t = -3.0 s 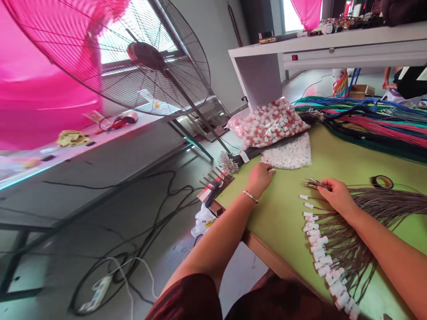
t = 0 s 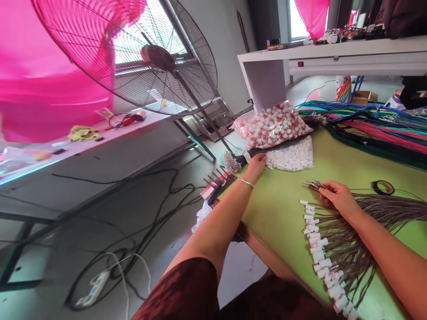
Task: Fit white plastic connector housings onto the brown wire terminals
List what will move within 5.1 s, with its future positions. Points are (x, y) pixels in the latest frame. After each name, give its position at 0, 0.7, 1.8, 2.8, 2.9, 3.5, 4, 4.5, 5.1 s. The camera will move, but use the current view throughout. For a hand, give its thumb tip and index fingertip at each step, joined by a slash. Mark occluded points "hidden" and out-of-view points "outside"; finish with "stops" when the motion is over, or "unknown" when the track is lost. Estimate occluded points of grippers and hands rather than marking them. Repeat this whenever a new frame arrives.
bundle of brown wires: (368, 207) (374, 204) (378, 212) (372, 206) stops
white connector housing: hidden hidden (282, 180) (313, 193) (314, 194) (318, 198) (316, 199) (317, 199) (316, 202)
right hand: (319, 189)/(318, 189) (320, 191)/(319, 188) (326, 188)/(327, 190) (323, 189)/(331, 196) (324, 189)/(331, 196) (320, 195)/(323, 198) stops

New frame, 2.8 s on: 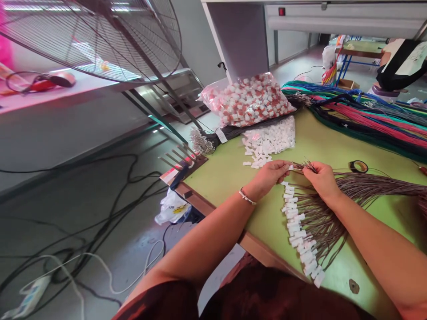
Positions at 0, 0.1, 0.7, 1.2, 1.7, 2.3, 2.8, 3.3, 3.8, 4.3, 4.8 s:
white connector housing: (291, 167) (292, 169) (296, 175) (294, 175) (295, 175) (294, 179) (284, 197) stops
white connector housing: hidden hidden hidden hidden hidden hidden (266, 168) (271, 175) (289, 175) (289, 175) (291, 180)
left hand: (294, 166)/(295, 170) (294, 167)/(296, 171) (294, 174)/(297, 179) (298, 176)/(299, 174) (294, 174)/(297, 175) (297, 179)/(297, 178) (270, 167)/(270, 165) (272, 175)/(274, 175) (288, 171)/(290, 167) (290, 175)/(291, 171) (295, 178)/(292, 176)
right hand: (303, 169)/(311, 177) (304, 169)/(311, 177) (300, 175)/(303, 179) (302, 175)/(306, 179) (302, 173)/(306, 178) (301, 175)/(304, 179) (298, 172)/(297, 172) (296, 175)/(300, 181) (301, 172)/(302, 178) (300, 175)/(303, 182) (300, 180)/(303, 184)

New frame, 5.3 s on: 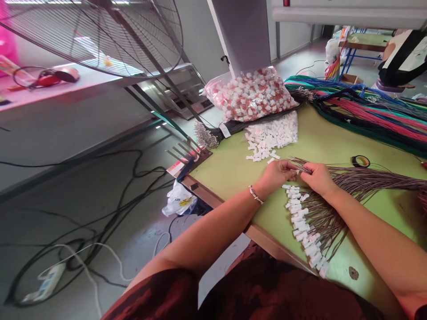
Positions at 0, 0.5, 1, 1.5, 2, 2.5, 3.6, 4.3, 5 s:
white connector housing: (296, 172) (297, 174) (290, 186) (288, 183) (288, 183) (288, 183) hidden hidden hidden
white connector housing: hidden hidden hidden (273, 160) (293, 165) (295, 169) (287, 181) stops
left hand: (297, 173)/(297, 171) (298, 175)/(298, 174) (287, 185)/(289, 185) (273, 163)/(275, 164) (293, 163)/(291, 165) (297, 172)/(298, 168) (290, 178)/(294, 176) (288, 163)/(291, 159) (293, 166)/(292, 167)
right hand: (303, 174)/(305, 178) (301, 175)/(304, 179) (300, 169)/(299, 170) (303, 168)/(305, 171) (303, 167)/(308, 172) (302, 169)/(304, 173) (303, 164)/(302, 164) (307, 167)/(307, 171) (304, 168)/(303, 172)

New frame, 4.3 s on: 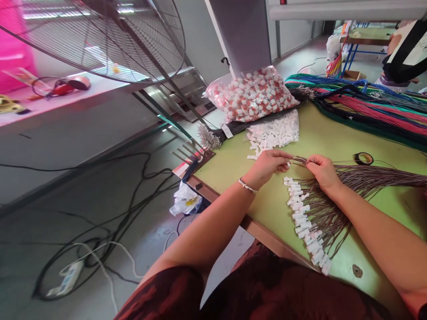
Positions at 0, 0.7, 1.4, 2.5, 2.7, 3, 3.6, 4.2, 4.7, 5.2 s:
white connector housing: (289, 164) (294, 163) (295, 169) (298, 169) (298, 168) (298, 169) (294, 166) (296, 169) (297, 171) (288, 174)
left hand: (288, 161)/(291, 157) (293, 164)/(292, 165) (298, 171)/(297, 171) (297, 171)/(299, 172) (296, 170)/(297, 170) (297, 170)/(299, 172) (294, 168)/(294, 168) (298, 170)/(297, 169) (297, 171)/(296, 170) (273, 156)/(274, 156)
right hand: (307, 165)/(308, 169) (305, 166)/(304, 170) (299, 171)/(303, 175) (301, 169)/(304, 174) (302, 169)/(304, 173) (302, 169)/(303, 173) (303, 171)/(300, 171) (303, 170)/(304, 174) (302, 170)/(304, 175) (301, 164)/(299, 163)

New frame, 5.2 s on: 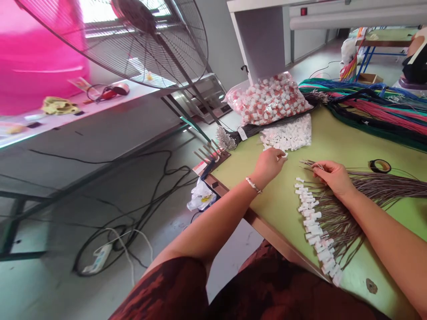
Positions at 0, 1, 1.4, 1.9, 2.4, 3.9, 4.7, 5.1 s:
white connector housing: (284, 156) (305, 165) (306, 166) (308, 171) (309, 174) (299, 179) hidden hidden
white connector housing: hidden hidden hidden hidden hidden (287, 165) (312, 169) (311, 172)
left hand: (286, 159)/(286, 159) (304, 164)/(303, 162) (308, 169)/(308, 166) (309, 173)/(309, 171) (311, 175)/(313, 174) (287, 162)/(287, 166) (312, 169)/(312, 170) (314, 173)/(312, 171)
right hand: (314, 169)/(312, 168) (317, 168)/(317, 173) (318, 169)/(318, 173) (317, 174)/(319, 178) stops

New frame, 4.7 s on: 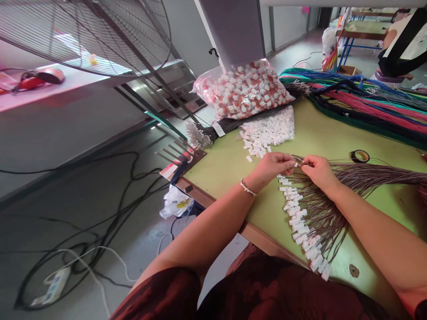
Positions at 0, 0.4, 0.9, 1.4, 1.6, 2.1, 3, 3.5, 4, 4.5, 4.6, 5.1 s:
white connector housing: (296, 164) (294, 167) (295, 170) (293, 167) (293, 167) (296, 168) (283, 179) (283, 179) hidden hidden hidden hidden
white connector housing: hidden hidden hidden hidden hidden hidden (251, 157) (291, 158) (292, 164) (293, 168) stops
left hand: (295, 164)/(295, 164) (297, 167)/(296, 166) (297, 171)/(298, 170) (298, 169)/(296, 166) (297, 169)/(296, 167) (299, 170)/(298, 170) (255, 159)/(249, 158) (290, 160)/(293, 157) (293, 163)/(293, 163) (296, 171)/(296, 168) stops

